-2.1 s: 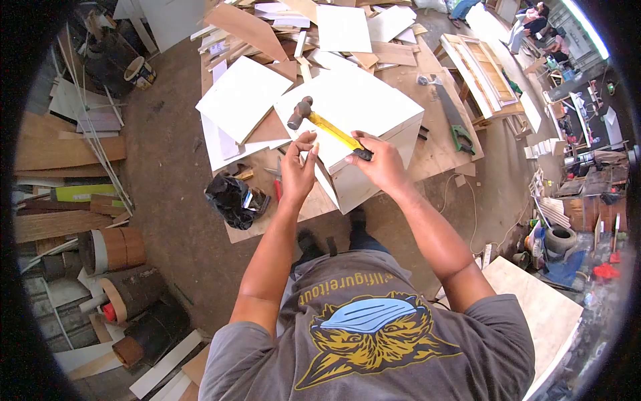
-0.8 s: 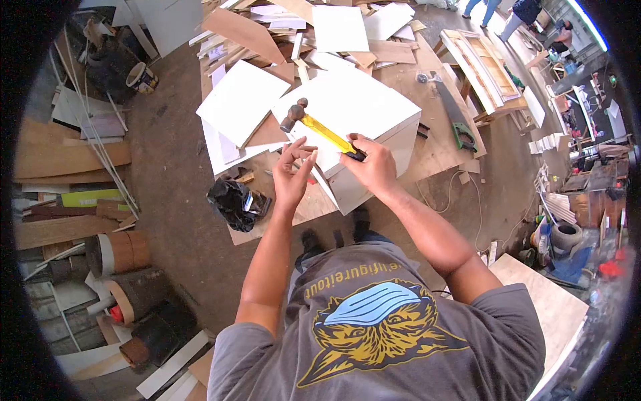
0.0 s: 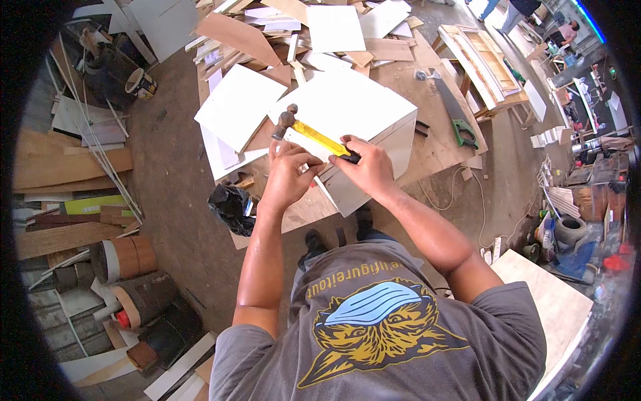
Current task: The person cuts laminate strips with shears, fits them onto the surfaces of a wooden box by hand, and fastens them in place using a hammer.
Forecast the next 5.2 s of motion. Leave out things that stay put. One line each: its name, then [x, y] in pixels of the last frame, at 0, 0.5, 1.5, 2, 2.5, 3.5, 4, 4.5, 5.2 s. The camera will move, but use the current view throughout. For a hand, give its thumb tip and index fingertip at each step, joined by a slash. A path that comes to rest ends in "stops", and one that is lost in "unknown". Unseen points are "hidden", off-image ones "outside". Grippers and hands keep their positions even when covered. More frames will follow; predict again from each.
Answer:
yellow-handled ball-peen hammer: [314, 134] [313, 134] [312, 136] [313, 136] [316, 134] [362, 148] [366, 141] [359, 151] [363, 145]
left hand: [317, 168]/[317, 164] [325, 168]/[322, 164] [321, 167]/[317, 163] [324, 168]/[319, 166] [326, 171]/[320, 171] [326, 173]/[322, 172] [328, 174]/[325, 173] [329, 173]/[324, 173] [331, 179]/[324, 169]
right hand: [335, 158]/[344, 148] [335, 157]/[345, 149] [334, 157]/[345, 151] [336, 158]/[344, 149] [337, 158]/[345, 147] [393, 157]/[382, 140] [394, 152]/[387, 134] [390, 160]/[380, 142] [392, 157]/[384, 136]

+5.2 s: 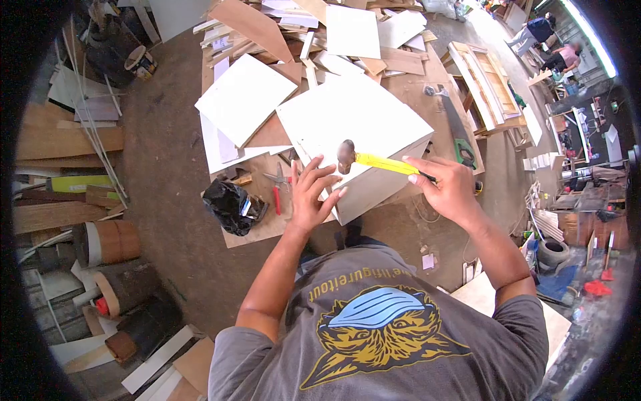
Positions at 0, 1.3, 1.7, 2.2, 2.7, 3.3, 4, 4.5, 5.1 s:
yellow-handled ball-peen hammer: [386, 163] [379, 165] [376, 167] [375, 161] [374, 160] [376, 165] [381, 169] [432, 125] [452, 129]
left hand: [343, 191]/[337, 180] [342, 189]/[333, 177] [342, 190]/[333, 177] [343, 189]/[318, 178] [341, 189]/[317, 180] [342, 189]/[319, 178] [342, 186]/[332, 171] [400, 166]/[380, 136] [455, 159]/[456, 148]
right hand: [412, 178]/[407, 157] [408, 178]/[401, 158] [406, 178]/[399, 158] [406, 173]/[398, 154] [403, 171]/[396, 151] [406, 175]/[397, 156] [409, 179]/[402, 161] [448, 147]/[448, 135] [458, 149]/[455, 151]

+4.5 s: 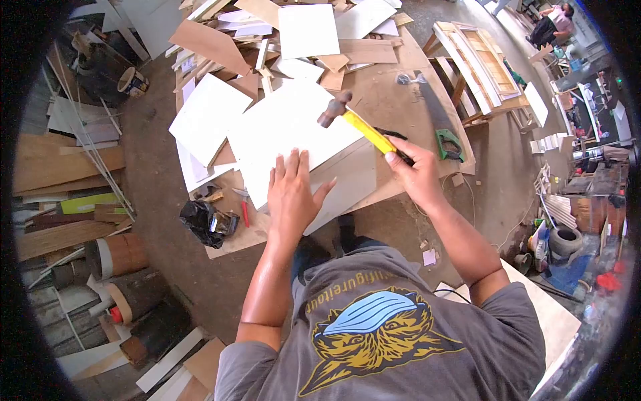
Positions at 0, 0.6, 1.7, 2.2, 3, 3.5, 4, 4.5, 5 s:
yellow-handled ball-peen hammer: [365, 128] [415, 123] [391, 126] [399, 107] [381, 116] [385, 104] [382, 85] [377, 84] [378, 82]
small metal nail: hidden hidden hidden [402, 123] [344, 99] [348, 104] stops
left hand: [329, 182]/[302, 152] [409, 163]/[409, 149] [384, 146]/[379, 150] [400, 126]/[392, 122] [340, 100]/[337, 103] [344, 106]/[339, 106] stops
right hand: [387, 153]/[389, 137] [423, 146]/[421, 148] [405, 135]/[406, 134] [414, 122]/[413, 120] [393, 136]/[392, 134] [401, 122]/[400, 118] [405, 96]/[402, 85] [403, 88]/[397, 81] [404, 86]/[396, 77]

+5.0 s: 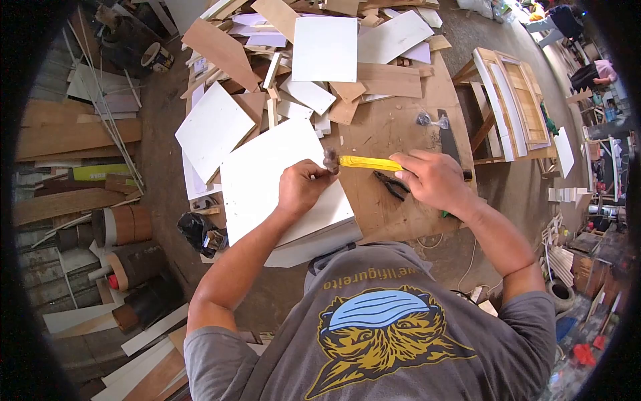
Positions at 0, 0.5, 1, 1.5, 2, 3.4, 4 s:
left hand: [334, 176]/[328, 174] [330, 186]/[321, 176] [347, 235]/[324, 176] [349, 231]/[324, 177] [347, 230]/[325, 176] [343, 225]/[322, 182] [341, 226]/[322, 183]

